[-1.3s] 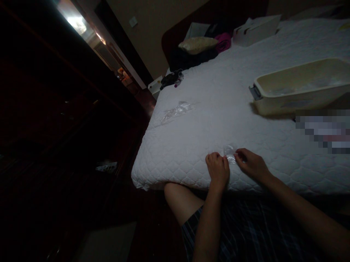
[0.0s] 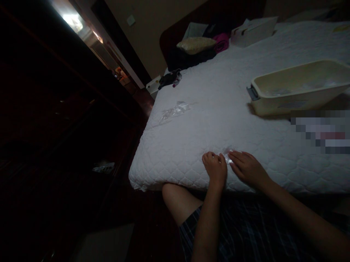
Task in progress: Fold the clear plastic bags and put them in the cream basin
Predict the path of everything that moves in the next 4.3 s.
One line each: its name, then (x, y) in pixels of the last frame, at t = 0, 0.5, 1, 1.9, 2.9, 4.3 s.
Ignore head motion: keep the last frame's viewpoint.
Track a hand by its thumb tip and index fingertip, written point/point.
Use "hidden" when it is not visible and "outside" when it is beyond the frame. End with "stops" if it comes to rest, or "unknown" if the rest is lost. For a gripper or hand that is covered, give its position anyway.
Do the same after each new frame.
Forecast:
small folded clear plastic bag: (227, 155) (227, 154) (228, 154) (224, 160) (224, 165) (261, 144)
left hand: (219, 155)/(219, 158) (223, 160)/(224, 151) (224, 161)/(227, 153) (225, 160)/(223, 152) (228, 164)/(225, 161) (234, 152)/(236, 154)
right hand: (232, 164)/(226, 156) (231, 165)/(226, 153) (232, 166)/(226, 153) (233, 156)/(229, 155) (228, 153)/(229, 154) (265, 140)/(263, 141)

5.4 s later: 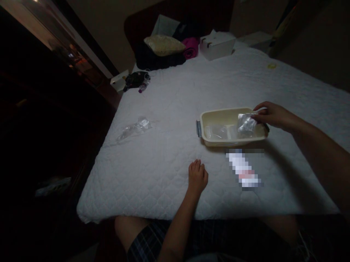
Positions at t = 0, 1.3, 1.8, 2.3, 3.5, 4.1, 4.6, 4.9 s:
small folded clear plastic bag: (247, 123) (236, 132) (242, 133) (242, 133) hidden hidden hidden hidden
large clear plastic bag: (129, 132) (129, 132) (129, 132) (129, 132) (128, 133) (132, 142) (149, 169) (152, 173)
left hand: (204, 171)/(205, 165) (203, 170)/(205, 165) (204, 170)/(205, 165) (201, 175)/(201, 168) (133, 142)/(132, 136) (135, 150)/(136, 150) (155, 182)/(156, 184) (157, 184)/(160, 186)
right hand: (251, 116)/(252, 111) (238, 123)/(242, 132) (238, 125)/(241, 128) (211, 178)/(206, 172) (167, 173)/(165, 167) stops

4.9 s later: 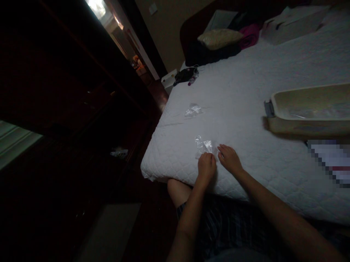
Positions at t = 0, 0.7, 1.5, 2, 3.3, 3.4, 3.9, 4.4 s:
large clear plastic bag: (206, 148) (223, 170) (221, 168) (219, 169) (237, 166) (237, 171) (237, 177) (233, 171)
left hand: (212, 156)/(215, 159) (217, 157)/(220, 163) (222, 164)/(217, 160) (218, 166)/(214, 158) (219, 163)/(230, 172) (221, 164)/(226, 166) (219, 170)/(217, 163) (217, 172)/(224, 176)
right hand: (219, 152)/(216, 148) (237, 154)/(233, 151) (230, 157)/(228, 151) (228, 158)/(226, 153) (248, 153)/(251, 153) (247, 156)/(251, 156) (245, 159)/(241, 156) (240, 157)/(241, 159)

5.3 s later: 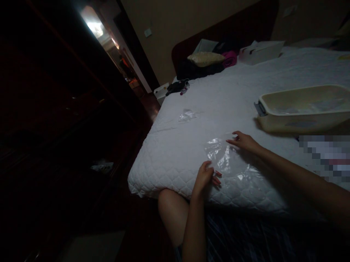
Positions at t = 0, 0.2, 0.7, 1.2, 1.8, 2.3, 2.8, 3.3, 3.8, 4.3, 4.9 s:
large clear plastic bag: (232, 162) (231, 163) (240, 160) (241, 161) (238, 169) (238, 165) (239, 161) (238, 161) (238, 161) (238, 159) (237, 158)
left hand: (215, 165)/(212, 162) (213, 166)/(207, 161) (217, 162)/(214, 153) (217, 162)/(213, 153) (217, 164)/(213, 153) (211, 162)/(213, 155) (207, 171)/(212, 168) (212, 173)/(214, 169) (212, 173)/(214, 171) (213, 172)/(213, 169) (211, 166)/(212, 166)
right hand: (226, 140)/(231, 135) (227, 142)/(226, 136) (220, 166)/(216, 154) (216, 157)/(214, 148) (226, 156)/(223, 146) (228, 158)/(224, 156) (221, 176)/(217, 176) (223, 180)/(215, 174) (221, 179)/(215, 173) (222, 173)/(221, 173) (220, 164)/(224, 164)

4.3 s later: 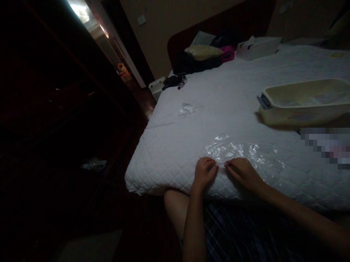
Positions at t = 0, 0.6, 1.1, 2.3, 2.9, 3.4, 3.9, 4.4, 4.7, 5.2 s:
left hand: (217, 167)/(217, 163) (214, 161)/(215, 161) (215, 160)/(215, 157) (222, 167)/(221, 160) (223, 167)/(221, 160) (222, 167)/(220, 160) (223, 168)/(221, 158) stops
right hand: (227, 167)/(225, 167) (225, 158)/(228, 158) (225, 159)/(223, 160) (227, 153)/(225, 150) (226, 154)/(226, 152) (226, 154)/(227, 156) (225, 149)/(224, 149) (227, 150)/(227, 149) (227, 150)/(227, 147) (222, 165)/(216, 157)

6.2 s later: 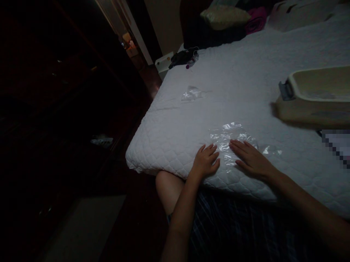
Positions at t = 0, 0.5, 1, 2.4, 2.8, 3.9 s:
large clear plastic bag: (238, 146) (238, 142) (238, 146) (240, 152) (243, 155) (247, 145)
left hand: (219, 160)/(220, 155) (219, 161)/(224, 151) (221, 162)/(225, 157) (221, 161)/(223, 156) (221, 162)/(225, 156) (230, 163)/(233, 159)
right hand: (234, 162)/(229, 145) (236, 162)/(230, 147) (269, 143)/(257, 138) (253, 139)/(251, 137) (243, 147)/(242, 146) (248, 168)/(239, 163)

